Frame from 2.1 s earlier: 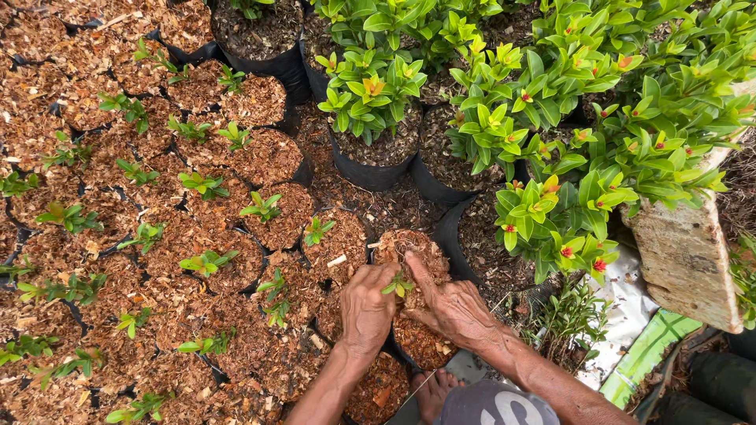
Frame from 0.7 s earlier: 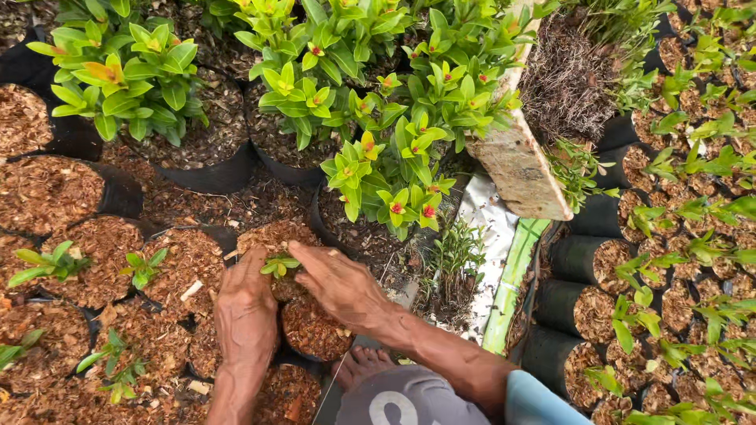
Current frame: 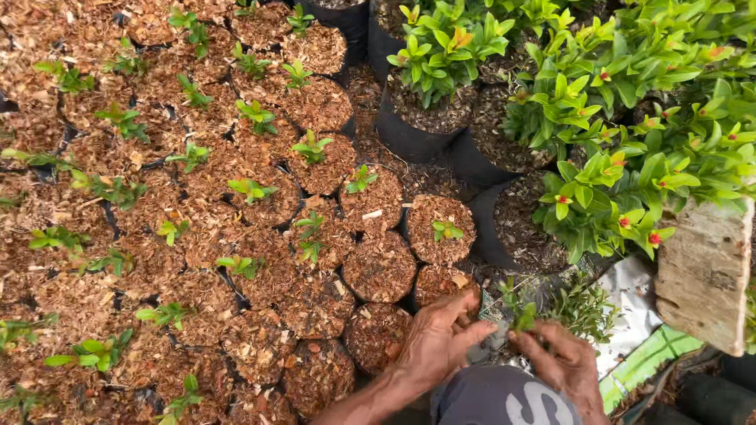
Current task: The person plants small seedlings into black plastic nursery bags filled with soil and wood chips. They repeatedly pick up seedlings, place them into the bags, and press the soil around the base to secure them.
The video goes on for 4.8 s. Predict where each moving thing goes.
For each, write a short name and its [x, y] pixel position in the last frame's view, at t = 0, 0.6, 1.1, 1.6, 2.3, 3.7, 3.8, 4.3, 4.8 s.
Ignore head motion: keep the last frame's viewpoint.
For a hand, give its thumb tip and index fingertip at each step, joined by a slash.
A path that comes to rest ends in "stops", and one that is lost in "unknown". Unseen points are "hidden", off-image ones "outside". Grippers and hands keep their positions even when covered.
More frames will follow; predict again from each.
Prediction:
small green seedling: [520, 309] [300, 261] [313, 267] [324, 268] [341, 287] [368, 270] [366, 269] [379, 263] [379, 263]
left hand: [490, 327]/[480, 306] [322, 278]/[324, 270] [332, 280]/[329, 265] [337, 278]/[336, 264] [346, 283]/[350, 274] [367, 280]/[371, 262] [365, 277]/[365, 249] [406, 280]/[399, 264] [476, 327]/[470, 289]
right hand: [520, 338]/[517, 328] [397, 321]/[381, 267] [395, 310]/[380, 264] [393, 307]/[377, 266] [401, 305]/[401, 301] [390, 266]/[379, 230] [399, 277]/[395, 245] [593, 350]/[600, 375] [520, 322]/[519, 321]

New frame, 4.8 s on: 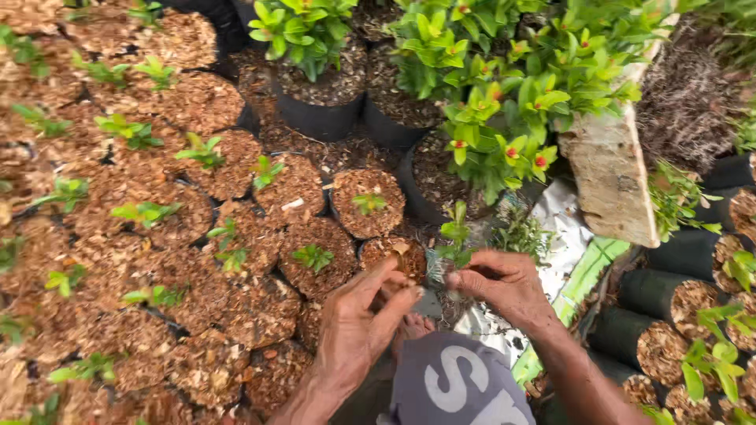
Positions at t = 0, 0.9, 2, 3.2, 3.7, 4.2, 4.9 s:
small green seedling: [456, 234] [82, 377] [168, 381] hidden [264, 304] stops
small green seedling: hidden hidden hidden hidden hidden [537, 250] [89, 308]
left hand: [409, 296]/[399, 260] [131, 381]/[116, 361] [205, 362]/[203, 350] unknown
right hand: [455, 279]/[455, 278] [282, 346]/[260, 303] [308, 342]/[302, 302] [291, 311]/[263, 286] [512, 284]/[519, 291] [524, 283]/[530, 295] [186, 277]/[200, 280]

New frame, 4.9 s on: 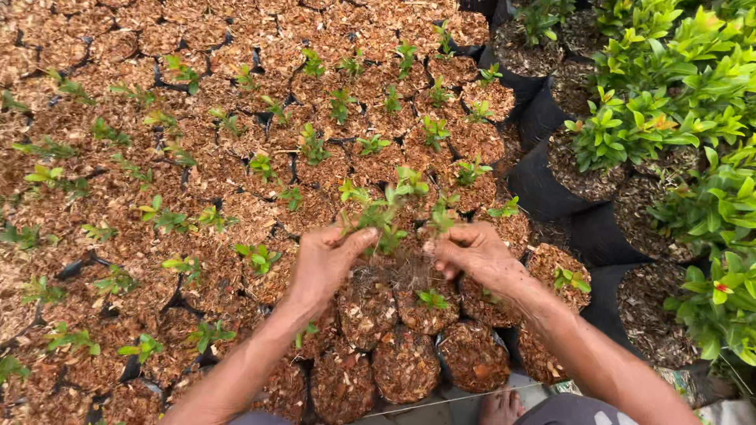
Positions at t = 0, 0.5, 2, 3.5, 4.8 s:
small green seedling: [380, 222] [331, 228] outside outside [168, 422]
thin bare-rooted seedling: [442, 218] [420, 188] [354, 226] stops
left hand: [370, 242]/[369, 246] [327, 248]/[328, 241] outside outside [254, 419]/[253, 406]
right hand: [429, 243]/[429, 251] [411, 222]/[418, 224] outside/[258, 414] outside/[293, 406] [254, 390]/[237, 388]

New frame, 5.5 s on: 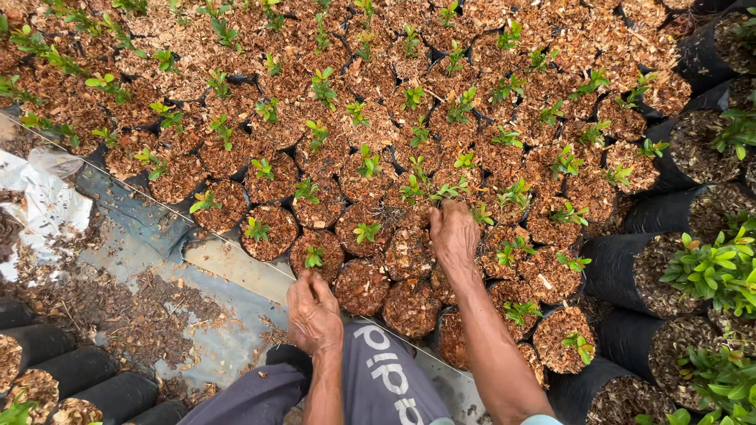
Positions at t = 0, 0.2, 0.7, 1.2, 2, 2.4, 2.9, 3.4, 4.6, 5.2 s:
small green seedling: hidden hidden [311, 295] [352, 269] [390, 267] [413, 248] [414, 256] stops
small green seedling: hidden hidden hidden hidden hidden hidden hidden hidden [298, 299] [314, 304]
left hand: [314, 276]/[308, 268] [379, 277]/[371, 270] [337, 285]/[332, 278] [378, 265]/[371, 259] [398, 259]/[400, 254] [402, 258]/[406, 249] [399, 259]/[394, 231] [414, 274]/[405, 263] [328, 292]/[318, 286] [335, 292]/[323, 289]
right hand: [435, 206]/[438, 218] [440, 219]/[436, 215] [417, 280]/[419, 272] [407, 281]/[415, 248] [413, 281]/[418, 258] [421, 248]/[427, 240] [442, 247]/[436, 243] [471, 250]/[466, 254] [378, 314]/[369, 287] [379, 311]/[362, 277]

